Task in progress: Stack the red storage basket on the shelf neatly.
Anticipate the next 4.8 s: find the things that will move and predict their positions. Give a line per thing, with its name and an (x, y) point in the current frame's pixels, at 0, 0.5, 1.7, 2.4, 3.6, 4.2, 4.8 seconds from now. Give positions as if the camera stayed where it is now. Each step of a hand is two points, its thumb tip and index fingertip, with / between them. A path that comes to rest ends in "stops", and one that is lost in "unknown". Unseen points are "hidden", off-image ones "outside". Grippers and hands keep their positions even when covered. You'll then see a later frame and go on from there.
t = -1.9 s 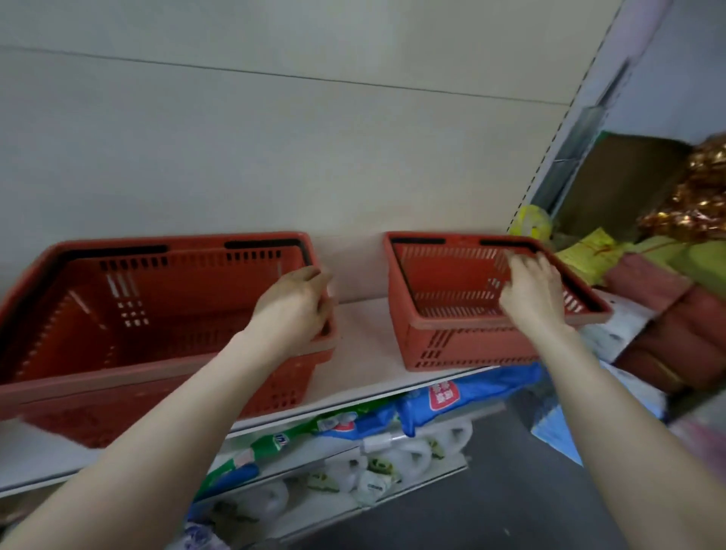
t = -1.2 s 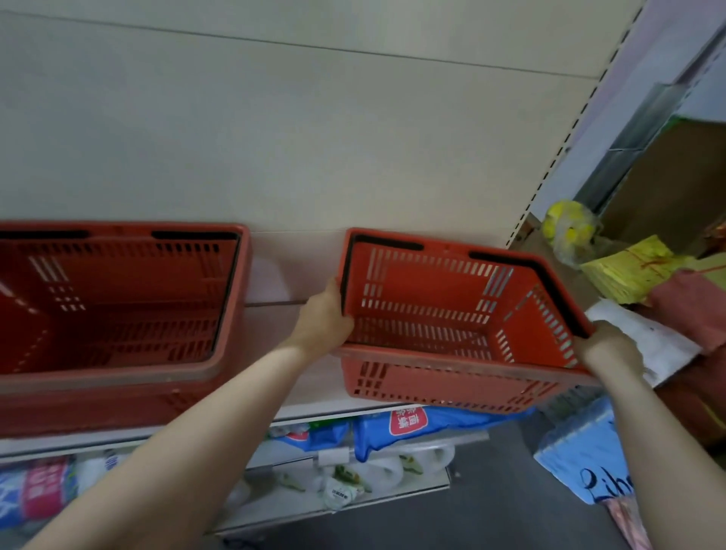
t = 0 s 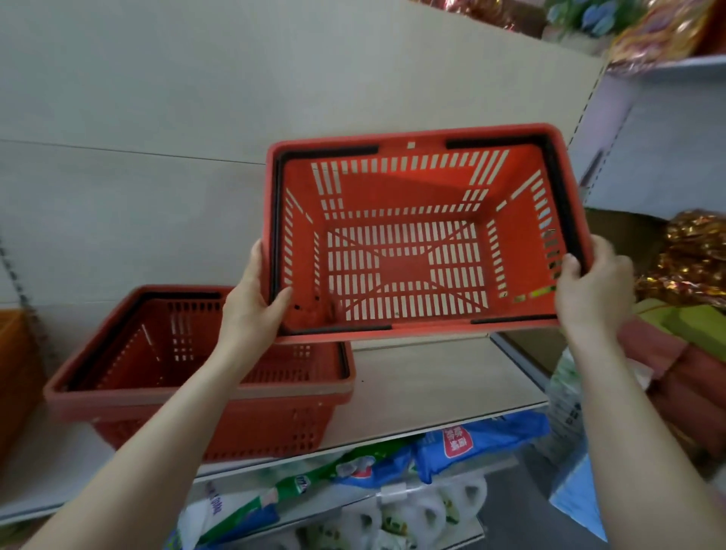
red shopping basket: (417, 236) (269, 237) (212, 325) (228, 332) (213, 389) (220, 382) outside
nested red shopping baskets: (204, 369) (204, 369) (204, 369) (204, 369) (232, 483) (245, 515) hidden
left hand: (291, 286)/(262, 235) (131, 295)/(85, 244) (62, 357)/(72, 326) (83, 355)/(80, 335) (56, 439)/outside (151, 407)/(117, 404) outside
right hand: (576, 255)/(589, 241) (422, 268)/(438, 253) (342, 317)/(348, 312) (344, 322)/(347, 316) (341, 373)/(341, 371) (309, 317)/(323, 294) (252, 457)/(240, 448)

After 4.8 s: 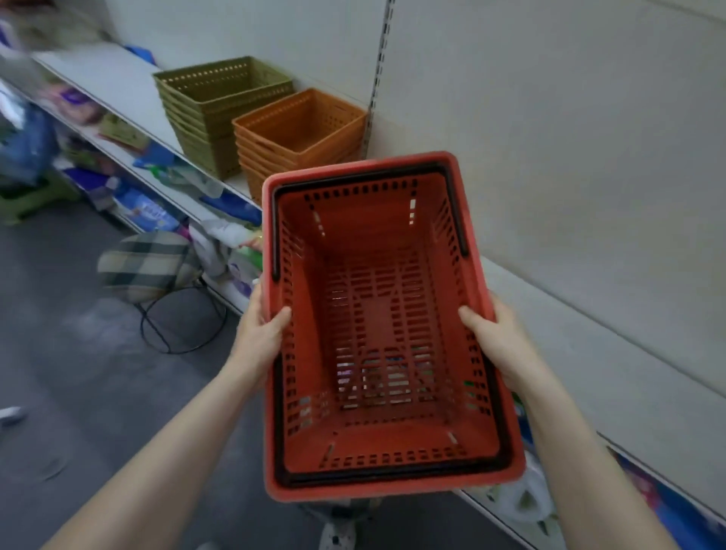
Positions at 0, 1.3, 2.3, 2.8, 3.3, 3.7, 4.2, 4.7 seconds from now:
red shopping basket: (380, 327) (79, 267) (63, 89) (116, 82) (137, 70) (132, 76) (124, 49) (142, 35)
nested red shopping baskets: hidden hidden hidden (55, 137) (80, 120) (51, 121) (85, 101) (114, 90)
left hand: (289, 310)/(276, 269) outside outside outside outside outside outside outside
right hand: (457, 311)/(453, 297) (55, 184)/(61, 174) outside outside outside outside outside outside

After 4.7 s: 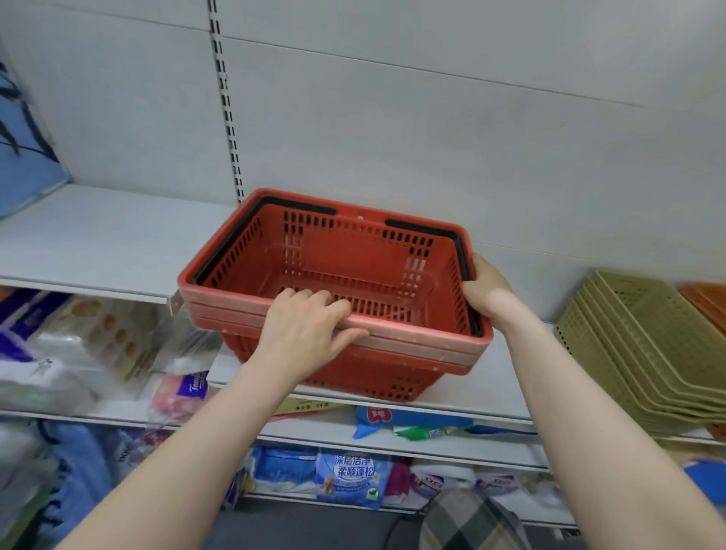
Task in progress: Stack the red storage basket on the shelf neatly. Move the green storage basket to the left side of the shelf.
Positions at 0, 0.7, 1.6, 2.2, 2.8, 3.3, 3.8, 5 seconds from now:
nested red shopping baskets: (340, 363) (311, 354) stops
stack of green baskets: (647, 352) (647, 352) (640, 354) (579, 367) (564, 360) (552, 357) (576, 384) outside
left hand: (367, 331)/(330, 328) (411, 294)/(394, 291) (636, 362)/(632, 355) (576, 342)/(543, 334) (549, 325)/(534, 329) (565, 345)/(522, 357) (584, 392)/(569, 367) outside
right hand: (457, 284)/(451, 260) (582, 334)/(585, 308) (725, 354)/(702, 370) (665, 336)/(648, 343) (651, 366)/(638, 366) (620, 321)/(618, 328) (652, 395)/(622, 366) outside/(405, 542)

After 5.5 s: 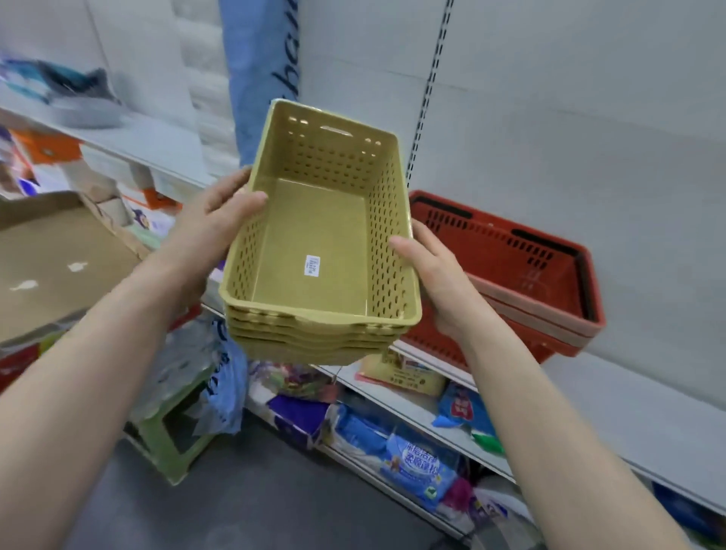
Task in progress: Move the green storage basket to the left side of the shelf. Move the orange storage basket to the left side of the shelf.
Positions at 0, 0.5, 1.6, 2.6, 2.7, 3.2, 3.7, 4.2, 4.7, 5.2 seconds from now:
stack of green baskets: (321, 232) (322, 163) (328, 173) hidden hidden hidden hidden hidden hidden hidden
left hand: (264, 194)/(272, 166) (273, 102)/(294, 88) (293, 127)/(289, 131) (561, 355)/(567, 344) (614, 400)/(619, 386) outside outside outside outside outside
right hand: (391, 241)/(383, 218) (362, 131)/(355, 124) (349, 122)/(350, 127) (670, 434)/(682, 416) outside outside outside outside outside outside

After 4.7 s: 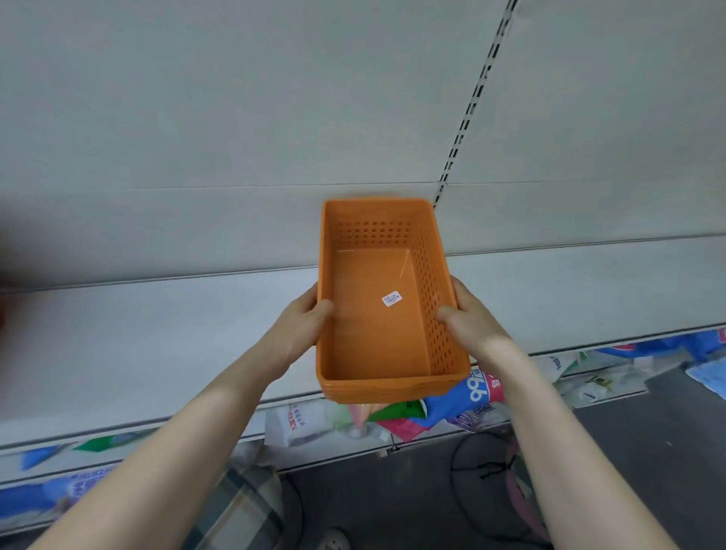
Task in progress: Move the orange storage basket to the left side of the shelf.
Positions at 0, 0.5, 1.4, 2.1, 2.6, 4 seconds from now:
stack of orange baskets: (386, 298) (224, 411) outside hidden hidden hidden
left hand: (331, 303)/(349, 292) (70, 484)/(95, 429) unknown
right hand: (433, 306)/(426, 274) (256, 425)/(268, 397) unknown

